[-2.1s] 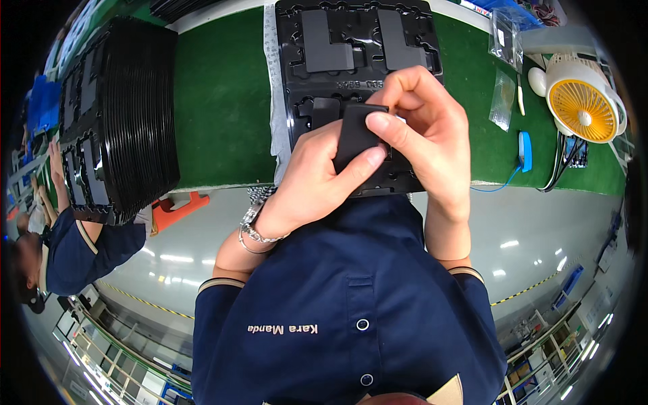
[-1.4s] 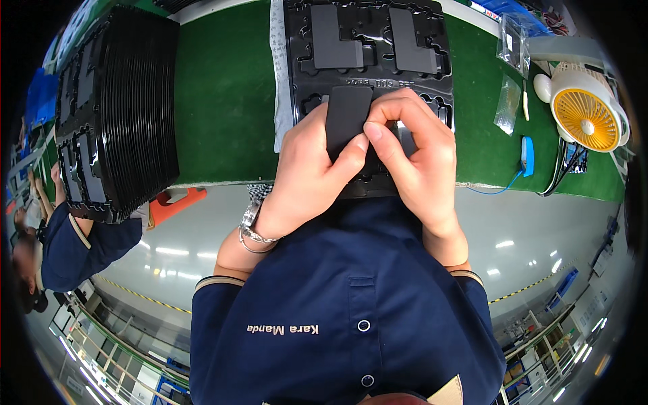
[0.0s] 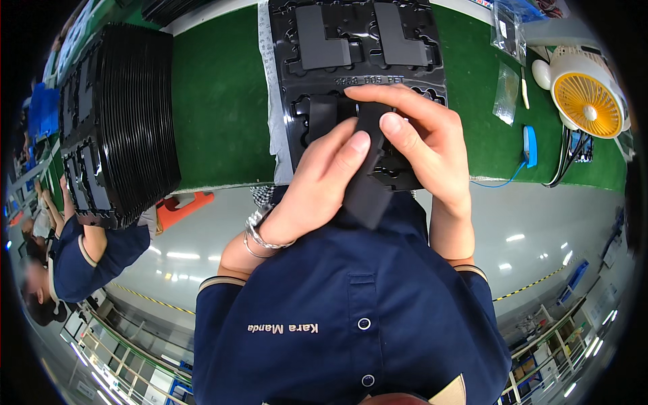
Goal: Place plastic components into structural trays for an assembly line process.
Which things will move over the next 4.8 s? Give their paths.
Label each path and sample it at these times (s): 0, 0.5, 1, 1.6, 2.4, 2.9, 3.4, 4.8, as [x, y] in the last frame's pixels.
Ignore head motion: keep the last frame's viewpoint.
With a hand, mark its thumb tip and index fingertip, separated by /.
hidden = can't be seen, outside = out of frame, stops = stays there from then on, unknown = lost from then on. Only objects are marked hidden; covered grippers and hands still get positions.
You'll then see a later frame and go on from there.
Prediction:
black plastic tray: [358, 81] [358, 81] [367, 80] hidden outside outside stops
black L-shaped plastic part: [370, 167] [411, 136] [416, 144] outside outside outside outside hidden
black L-shaped plastic part: hidden hidden hidden [299, 48] [299, 48] [299, 48] [308, 38] [302, 102]
left hand: [360, 130]/[374, 140] [313, 158]/[328, 123] unknown
right hand: [376, 120]/[361, 97] [432, 101]/[425, 90] [449, 122]/[467, 102] unknown

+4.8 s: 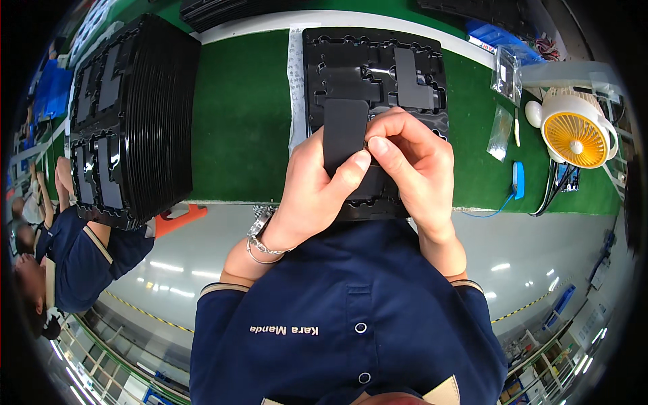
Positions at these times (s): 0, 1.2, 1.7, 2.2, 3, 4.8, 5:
black L-shaped plastic part: [344, 137] [345, 100] [343, 76] stops
black L-shaped plastic part: [409, 82] [406, 80] [379, 102] [358, 109] [365, 119] [410, 80] [410, 80]
left hand: [365, 155]/[360, 142] [335, 98]/[343, 80] [391, 121]/[380, 96] [376, 129]/[376, 117] [382, 141]/[377, 120] [298, 128]/[304, 121] [303, 132]/[306, 126]
right hand: [370, 141]/[369, 142] [419, 61]/[423, 55] [397, 84]/[408, 77] [385, 124]/[387, 119] [386, 126]/[391, 125] [386, 122]/[389, 116] [351, 152]/[361, 139]

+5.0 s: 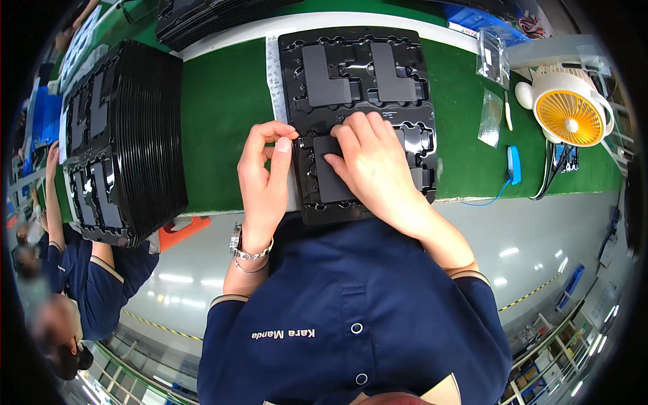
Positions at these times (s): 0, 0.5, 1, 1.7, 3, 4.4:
black L-shaped plastic part: [329, 172] [309, 153] [311, 147] [320, 148] [334, 173] [334, 173]
black L-shaped plastic part: hidden hidden hidden hidden [391, 172] [346, 173]
left hand: [285, 139]/[289, 132] [337, 159]/[338, 151] [336, 156]/[331, 135] [342, 162]/[337, 143] [357, 185]/[350, 157] [340, 156]/[356, 170]
right hand: [337, 153]/[345, 139] [337, 124]/[343, 118] [339, 144]/[343, 141] [341, 147]/[341, 145] [394, 151]/[405, 138] [365, 141]/[361, 137]

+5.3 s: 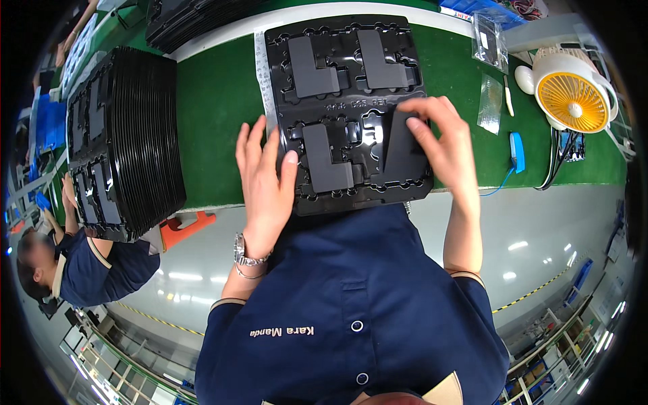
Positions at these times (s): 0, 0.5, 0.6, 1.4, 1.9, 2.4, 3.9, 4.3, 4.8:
black plastic tray: [349, 109] [349, 109] [348, 104] outside outside outside [195, 15] hidden hidden
black L-shaped plastic part: [308, 70] [308, 70] [310, 59] outside outside hidden hidden hidden hidden
black L-shaped plastic part: [378, 64] [378, 64] [382, 58] outside outside outside hidden hidden hidden
black L-shaped plastic part: hidden hidden hidden [308, 74] [308, 71] [322, 67] [317, 126] [319, 126] [315, 159]
left hand: [290, 154]/[273, 128] [309, 166]/[274, 127] [308, 166]/[271, 122] [149, 1]/outside [158, 4]/[158, 8] outside/[167, 3] [340, 143]/[336, 123] [344, 145]/[338, 122] [330, 130]/[337, 170]
right hand: [413, 122]/[410, 107] [413, 121]/[410, 114] [412, 121]/[410, 113] [395, 91]/[391, 88] [311, 49]/[319, 39] [332, 39]/[329, 20] [346, 128]/[349, 129] [345, 129]/[350, 131] [352, 115]/[364, 117]

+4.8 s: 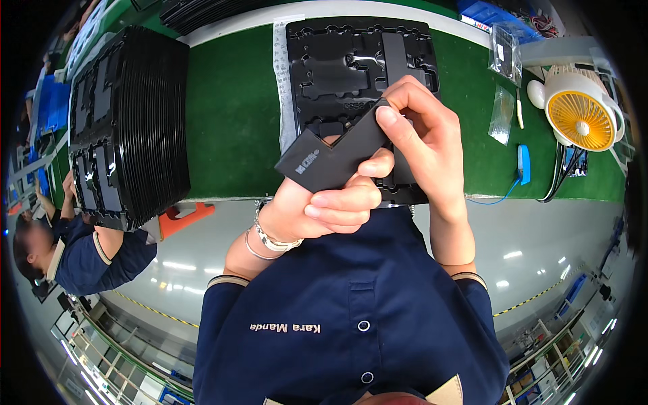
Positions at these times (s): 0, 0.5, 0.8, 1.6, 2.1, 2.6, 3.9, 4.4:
black L-shaped plastic part: [339, 157] [319, 65] [326, 69] stops
black L-shaped plastic part: [396, 59] [395, 66] [395, 77] [354, 103] [348, 105] [347, 137] [396, 66] [396, 66]
left hand: [354, 128]/[359, 170] [318, 76]/[311, 46] [349, 82]/[331, 59] [365, 119]/[361, 94] [366, 124]/[357, 97] [363, 110]/[370, 150] [330, 144]/[341, 125] [346, 176]/[343, 141]
right hand: [376, 115]/[386, 119] [398, 46]/[406, 33] [399, 52]/[410, 44] [374, 112]/[381, 105] [372, 109]/[371, 111] [378, 93]/[372, 89] [402, 126]/[397, 120] [381, 141]/[376, 137]

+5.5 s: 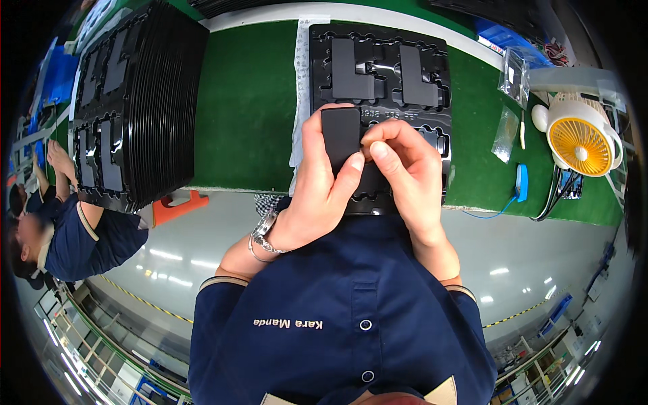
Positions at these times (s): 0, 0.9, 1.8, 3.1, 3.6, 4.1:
black L-shaped plastic part: [342, 142] [353, 162] [354, 167] stops
black L-shaped plastic part: hidden hidden [417, 167] [366, 140] [367, 172] [410, 151]
left hand: [356, 157]/[337, 107] [354, 142]/[392, 139] [361, 167]/[355, 127] [377, 159]/[372, 144] [377, 143]/[382, 189] [347, 138]/[344, 122]
right hand: [367, 145]/[367, 145] [377, 128]/[373, 130] [415, 152]/[427, 143] [385, 145]/[383, 146] [393, 129]/[387, 135] [417, 121]/[417, 98]

